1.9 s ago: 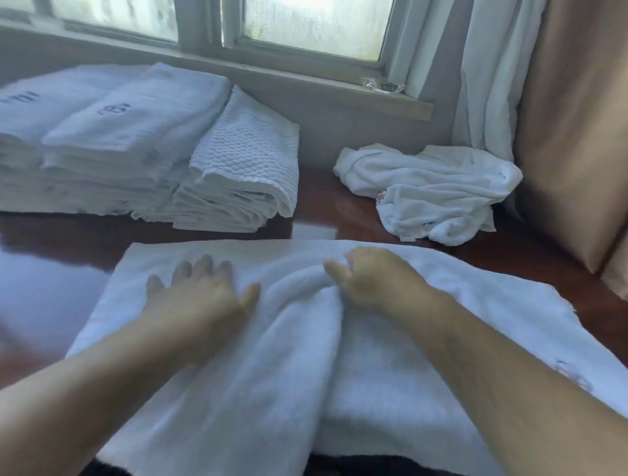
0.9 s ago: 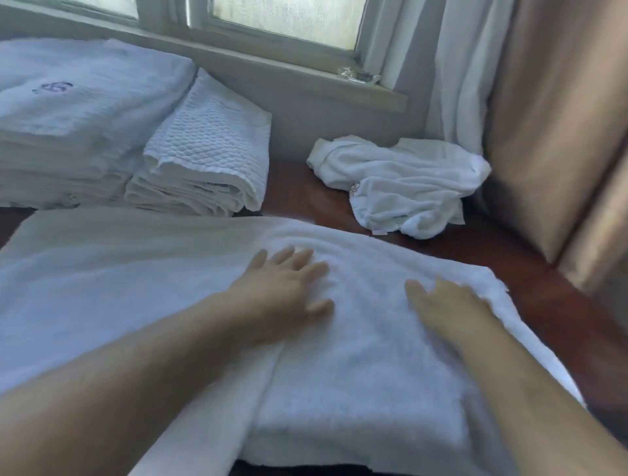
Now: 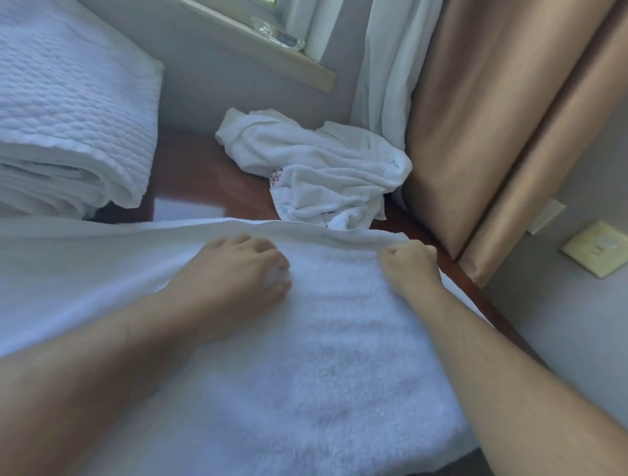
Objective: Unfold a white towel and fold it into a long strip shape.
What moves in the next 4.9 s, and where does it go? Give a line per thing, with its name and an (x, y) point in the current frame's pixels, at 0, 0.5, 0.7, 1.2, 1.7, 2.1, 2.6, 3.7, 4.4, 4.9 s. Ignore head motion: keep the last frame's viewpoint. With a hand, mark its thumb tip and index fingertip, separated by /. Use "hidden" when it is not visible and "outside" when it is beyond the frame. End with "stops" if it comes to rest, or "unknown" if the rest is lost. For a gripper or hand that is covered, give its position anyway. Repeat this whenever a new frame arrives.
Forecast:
white towel with red flower emblem: (245, 353) (233, 345) (228, 342) (241, 343) (253, 370) (266, 377) (254, 361) (263, 358) (247, 358) (278, 359)

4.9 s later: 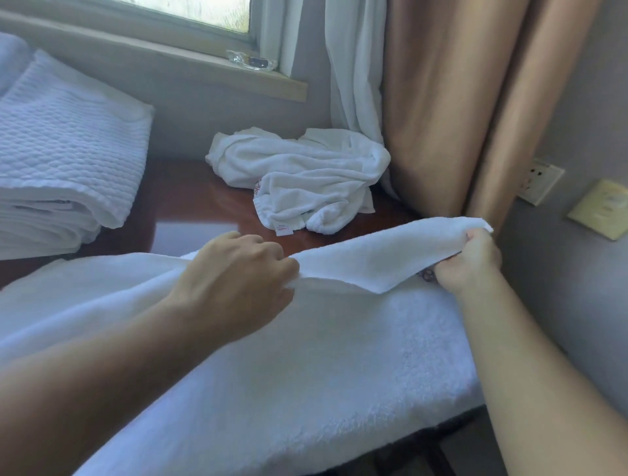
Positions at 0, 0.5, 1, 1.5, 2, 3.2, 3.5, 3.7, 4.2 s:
white towel with red flower emblem: (260, 348) (279, 376) (278, 378) (291, 378) (254, 367) (225, 358) (209, 387) (195, 388) (181, 374)
left hand: (279, 284)/(266, 289) (285, 319)/(271, 321) (281, 329)/(264, 327) (283, 335)/(266, 330) (261, 315)/(256, 282) outside outside outside outside
right hand: (460, 229)/(446, 225) (470, 256)/(454, 264) (491, 266)/(500, 265) (385, 255)/(396, 246) (369, 256)/(368, 279) (16, 372)/(43, 320) outside outside outside

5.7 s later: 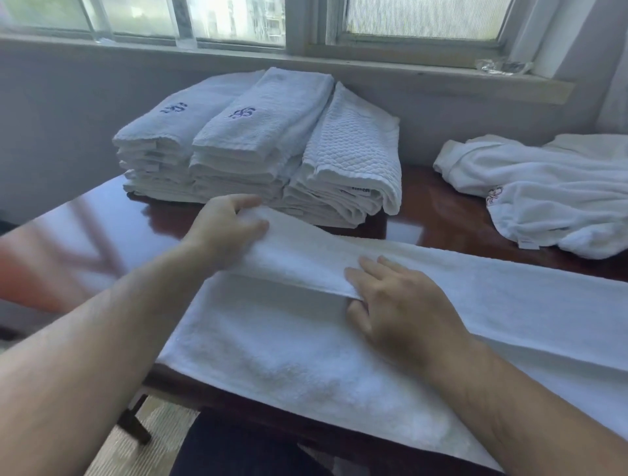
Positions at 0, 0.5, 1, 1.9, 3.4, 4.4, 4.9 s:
white towel with red flower emblem: (461, 339) (438, 334) (435, 333) (444, 346) (472, 298) (484, 290) (489, 305)
left hand: (264, 220)/(258, 195) (302, 229)/(308, 206) (307, 251)/(316, 228) (260, 404)/(293, 326) (400, 272)/(400, 249) outside/(607, 294) (571, 289)/(541, 280)
right hand: (356, 293)/(348, 275) (361, 256)/(369, 232) (375, 256)/(390, 234) (318, 417)/(325, 336) (451, 289)/(469, 291) outside outside

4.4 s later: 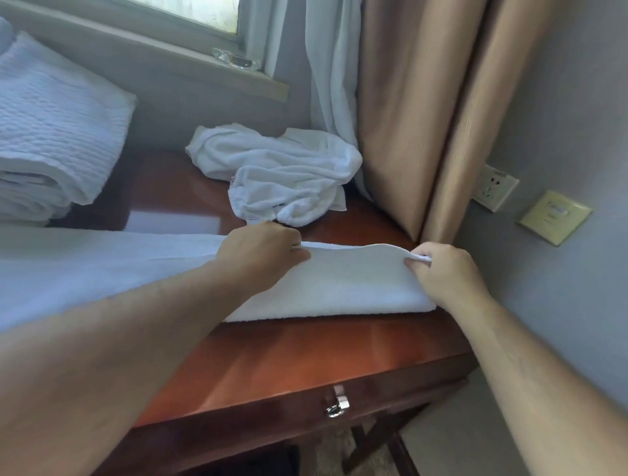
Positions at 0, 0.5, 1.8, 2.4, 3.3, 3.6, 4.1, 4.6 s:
white towel with red flower emblem: (206, 270) (214, 283) (151, 270) (161, 269) (150, 301) (224, 293) (224, 292) (317, 277)
left hand: (307, 246)/(288, 253) (267, 254)/(250, 251) outside outside (44, 203)/(66, 217) (153, 183)/(181, 199) (44, 233)/(72, 195) (294, 254)/(304, 222)
right hand: (410, 257)/(410, 266) (369, 247)/(375, 249) (11, 269)/(11, 278) (12, 279)/outside (128, 174)/(63, 228) (235, 214)/(187, 263) (166, 259)/(171, 235) (390, 240)/(386, 228)

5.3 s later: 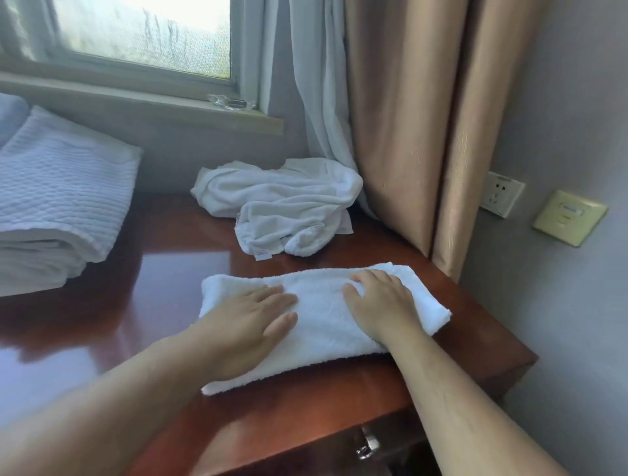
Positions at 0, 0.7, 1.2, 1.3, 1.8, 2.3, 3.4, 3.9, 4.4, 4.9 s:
white towel with red flower emblem: (324, 322) (204, 377) (177, 373) (177, 364) (67, 217) (48, 180) (92, 156) (88, 187) (111, 206) (90, 192)
left hand: (290, 313)/(300, 291) outside/(28, 454) outside outside outside outside outside outside/(5, 166) outside (37, 154)/(27, 154)
right hand: (350, 283)/(351, 275) (84, 426)/(87, 426) outside/(65, 465) outside/(55, 452) outside outside (53, 19)/(58, 47) unknown

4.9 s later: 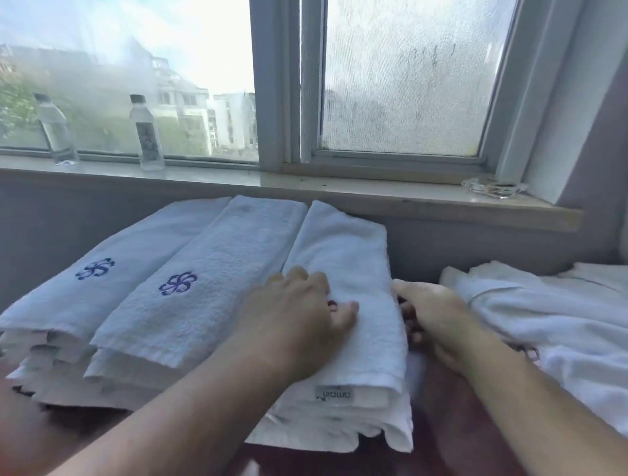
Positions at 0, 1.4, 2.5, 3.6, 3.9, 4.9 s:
white towel with red flower emblem: (343, 294) (313, 258) stops
white towel with red emblem and tag: (569, 339) (569, 339) (562, 337) (558, 449) (538, 464) (456, 469)
left hand: (352, 296)/(330, 283) (549, 436)/(526, 358) (584, 420)/(584, 408) outside outside outside
right hand: (390, 284)/(392, 304) (595, 403)/(558, 408) outside outside outside outside

